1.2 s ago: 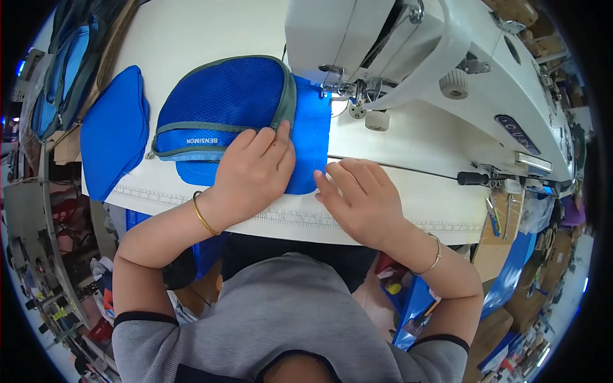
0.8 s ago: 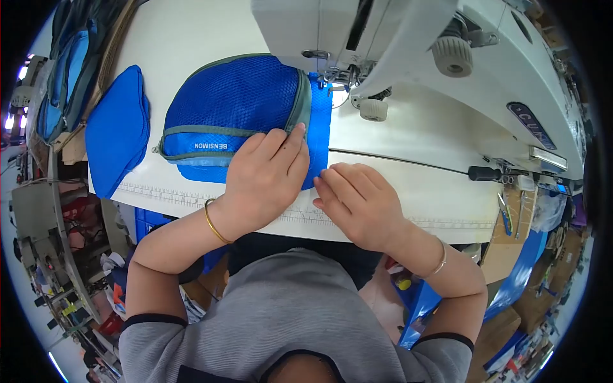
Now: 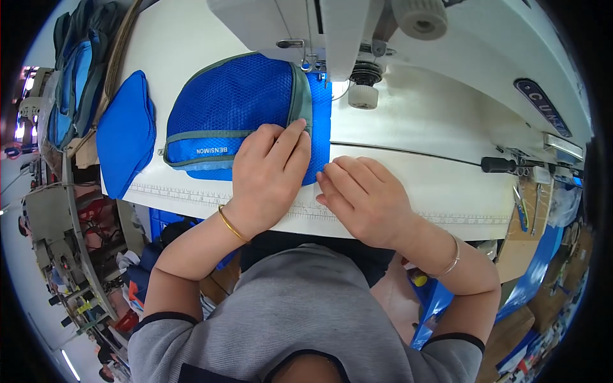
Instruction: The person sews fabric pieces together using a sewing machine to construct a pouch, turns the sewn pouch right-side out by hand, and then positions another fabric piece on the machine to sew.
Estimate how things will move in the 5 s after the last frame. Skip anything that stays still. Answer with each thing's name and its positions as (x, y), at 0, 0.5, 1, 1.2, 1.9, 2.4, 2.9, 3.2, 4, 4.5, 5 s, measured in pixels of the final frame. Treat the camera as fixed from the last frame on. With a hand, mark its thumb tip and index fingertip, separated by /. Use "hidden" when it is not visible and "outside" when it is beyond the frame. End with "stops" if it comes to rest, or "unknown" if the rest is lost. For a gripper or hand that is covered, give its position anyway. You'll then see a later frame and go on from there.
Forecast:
blue mesh pouch with gray trim: (239, 109) (246, 120) (244, 119) (240, 118) (239, 92) (240, 83) (240, 84) (243, 84) (248, 91) stops
blue fabric panel: (262, 126) (260, 122) (260, 121) (259, 119) (257, 109) (259, 102) stops
left hand: (293, 157)/(305, 134) (303, 171)/(314, 146) (305, 169)/(314, 145) (308, 162)/(309, 149) (316, 140)/(317, 129) (314, 132)/(315, 123) (313, 132)/(312, 125) (310, 133)/(315, 119) (308, 141)/(315, 122) (306, 132)/(315, 115) (304, 136)/(314, 122)
right hand: (326, 201)/(329, 179) (329, 200)/(332, 184) (334, 196)/(335, 179) (336, 150)/(333, 125) (332, 138)/(336, 117) (348, 129)/(350, 117) (352, 114)/(358, 117) (333, 161)/(332, 140) (332, 175)/(334, 156) (329, 177)/(337, 157) (328, 178)/(334, 156)

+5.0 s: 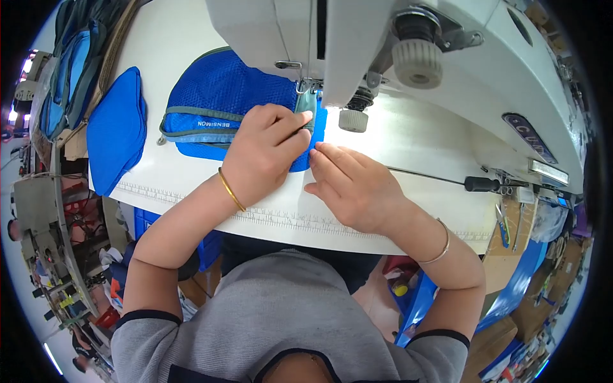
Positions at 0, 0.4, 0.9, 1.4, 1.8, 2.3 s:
right hand: (313, 191)/(320, 170) (315, 188)/(320, 146) (315, 184)/(324, 150) (318, 189)/(324, 163) (314, 185)/(319, 147) (313, 182)/(317, 146)

